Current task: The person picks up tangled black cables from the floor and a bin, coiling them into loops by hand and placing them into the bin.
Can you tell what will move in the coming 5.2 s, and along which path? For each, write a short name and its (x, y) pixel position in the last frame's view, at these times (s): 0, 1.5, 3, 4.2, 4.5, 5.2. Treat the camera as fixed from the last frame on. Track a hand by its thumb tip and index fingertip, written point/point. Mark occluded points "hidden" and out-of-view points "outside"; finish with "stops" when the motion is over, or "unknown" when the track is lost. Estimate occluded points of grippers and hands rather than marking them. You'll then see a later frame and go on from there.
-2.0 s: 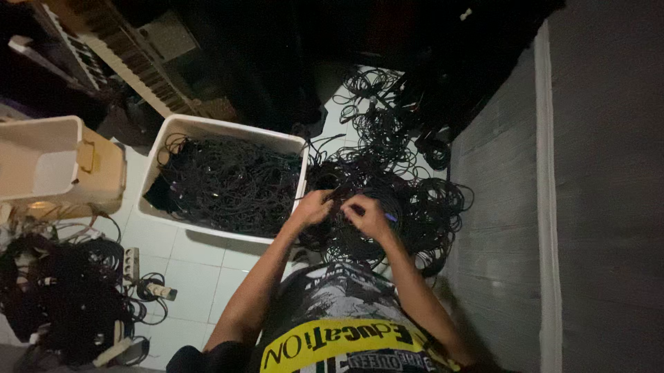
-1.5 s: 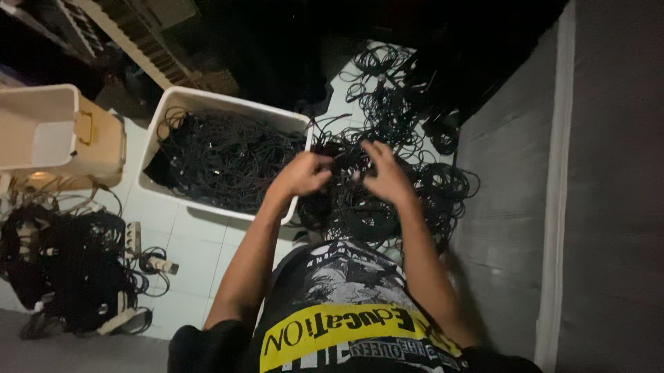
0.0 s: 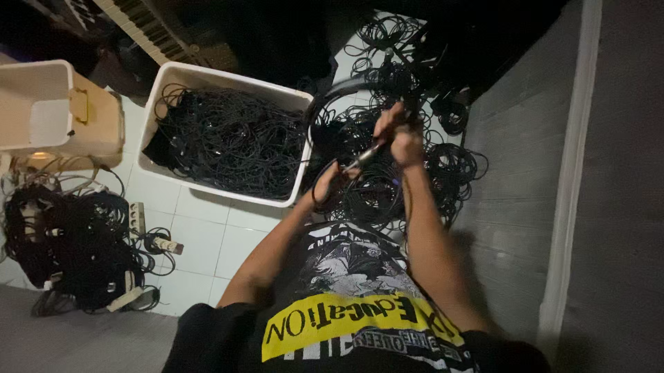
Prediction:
small coil of black cable: (351, 130) (341, 156) (297, 163) (208, 257) (178, 294) (122, 312)
left hand: (337, 166)/(356, 175) (285, 134)/(335, 130) (273, 164)/(283, 176) (208, 272)/(208, 261) (173, 309)/(173, 301) (111, 325)/(111, 322)
right hand: (393, 123)/(394, 126) (374, 142)/(371, 139) (322, 170)/(326, 169) (214, 232)/(225, 236) (181, 270)/(194, 271) (122, 293)/(142, 292)

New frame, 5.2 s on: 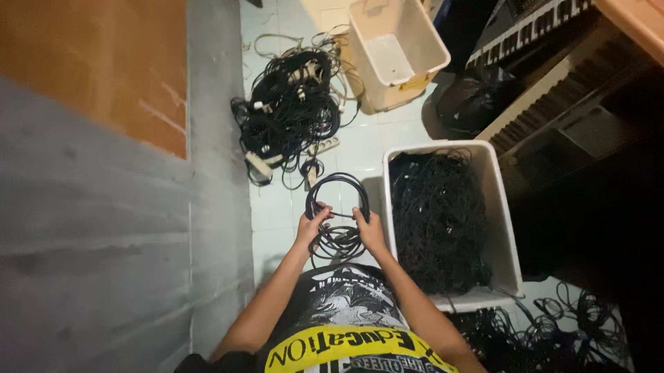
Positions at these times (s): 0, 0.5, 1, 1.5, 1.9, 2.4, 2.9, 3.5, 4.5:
small coil of black cable: (337, 214) (394, 163) (451, 137) (455, 117) hidden hidden hidden hidden hidden
left hand: (326, 212)/(325, 208) (386, 156)/(386, 158) (450, 125)/(447, 129) (465, 97)/(457, 84) (424, 129)/(428, 124) (416, 159)/(431, 156) (392, 196)/(409, 194) (349, 268)/(368, 276) (306, 372)/outside
right hand: (355, 210)/(356, 221) (413, 167)/(408, 176) (463, 148)/(454, 154) (481, 122)/(490, 135) (441, 131)/(451, 137) (420, 164)/(436, 164) (394, 201)/(413, 204) (349, 285)/(363, 303) outside

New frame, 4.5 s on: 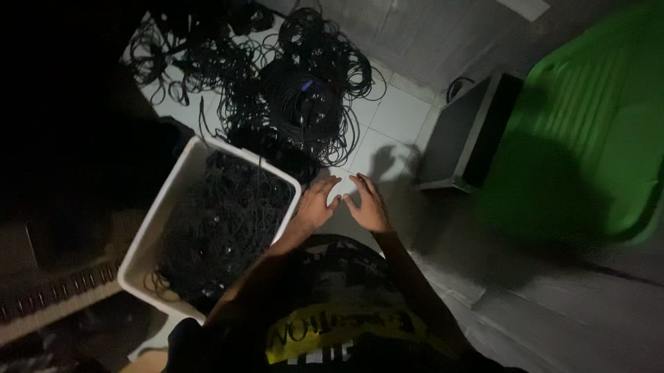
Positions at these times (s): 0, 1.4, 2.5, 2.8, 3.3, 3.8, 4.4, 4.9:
large black cable coil with blue connector: (303, 102) (303, 102) (303, 102) (303, 102) (324, 117) (327, 116) (299, 90) (273, 73)
left hand: (338, 198)/(339, 178) (308, 86)/(295, 77) (309, 116)/(305, 116) (324, 120)/(323, 120) (346, 132)/(343, 134) (338, 137)/(334, 145) (289, 104)/(304, 97) (277, 66)/(286, 64)
right hand: (346, 195)/(351, 175) (311, 77)/(307, 62) (311, 114)/(306, 108) (322, 125)/(319, 119) (339, 140)/(330, 135) (346, 139)/(344, 138) (310, 111)/(305, 101) (311, 94)/(291, 78)

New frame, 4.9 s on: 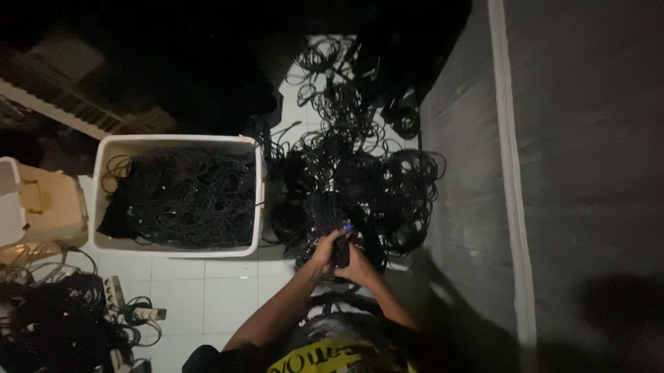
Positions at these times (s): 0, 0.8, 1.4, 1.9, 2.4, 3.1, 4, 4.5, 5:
large black cable coil with blue connector: (334, 226) (325, 212) (320, 217) (327, 206) (323, 214) (315, 213) (307, 224) (326, 250) (307, 281)
left hand: (341, 231)/(347, 236) (338, 224)/(345, 223) (301, 242)/(291, 244) (297, 231)/(311, 233) (300, 210)/(315, 209) (325, 222)/(326, 211) (321, 234)/(320, 224) (340, 258)/(332, 246) (321, 286)/(317, 276)
right hand: (335, 271)/(340, 240) (336, 250)/(340, 237) (333, 244)/(337, 236) (340, 236)/(344, 229) (336, 251)/(339, 237) (323, 256)/(338, 212) (315, 260)/(319, 227) (343, 284)/(340, 255) (330, 311)/(325, 278)

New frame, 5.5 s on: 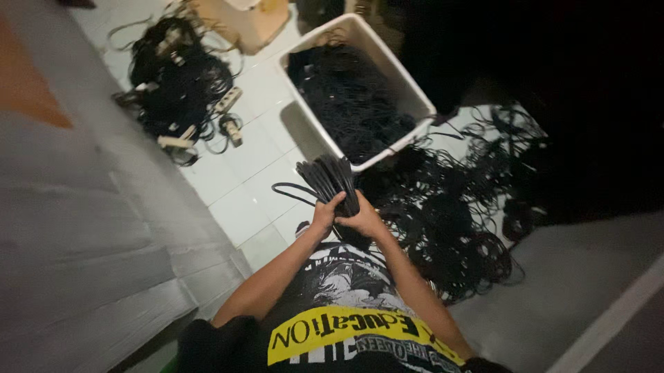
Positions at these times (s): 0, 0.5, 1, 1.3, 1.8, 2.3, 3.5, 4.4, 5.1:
large black cable coil with blue connector: (332, 189) (252, 188) (190, 184) (163, 147) (153, 25) outside outside (342, 2) (340, 38)
left hand: (341, 194)/(343, 191) (287, 188)/(287, 185) (238, 186)/(241, 184) (217, 159)/(220, 156) (214, 74)/(220, 73) (260, 21)/(270, 25) (327, 6)/(321, 21) (308, 56)/(318, 41) (316, 78)/(325, 66)
right hand: (336, 221)/(344, 194) (289, 217)/(285, 184) (246, 208)/(238, 182) (226, 179)/(218, 151) (212, 87)/(213, 60) (247, 32)/(263, 3) (319, 19)/outside (316, 56)/(330, 50) (337, 72)/(354, 65)

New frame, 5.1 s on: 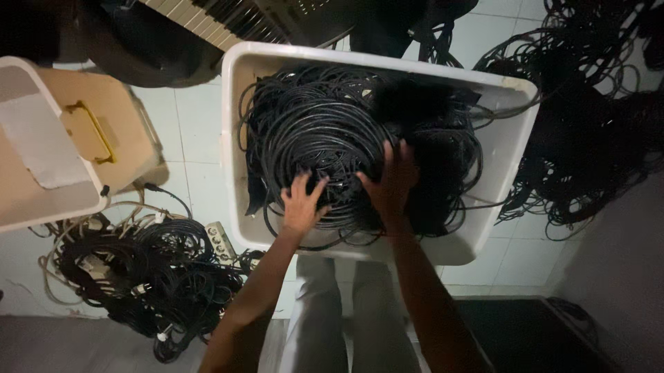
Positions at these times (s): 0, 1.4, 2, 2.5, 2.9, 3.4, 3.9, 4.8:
large black cable coil with blue connector: (326, 161) (346, 186) (302, 231) stops
loose black cable strands: (496, 112) (496, 112) (465, 166) (443, 205) (446, 235) (373, 210) (401, 224) (396, 224)
left hand: (330, 211)/(326, 177) (328, 198)/(312, 143) (405, 194)/(405, 170) (444, 203)/(434, 181) (437, 258)/(424, 242) (279, 213)/(288, 231) (309, 223)/(276, 199) (369, 249)/(364, 212)
right hand: (358, 177)/(383, 145) (355, 181)/(372, 148) (423, 166)/(440, 140) (367, 214)/(373, 201) (333, 257)/(339, 226) (391, 236)/(409, 208) (330, 250)/(333, 244) (352, 242)/(366, 220)

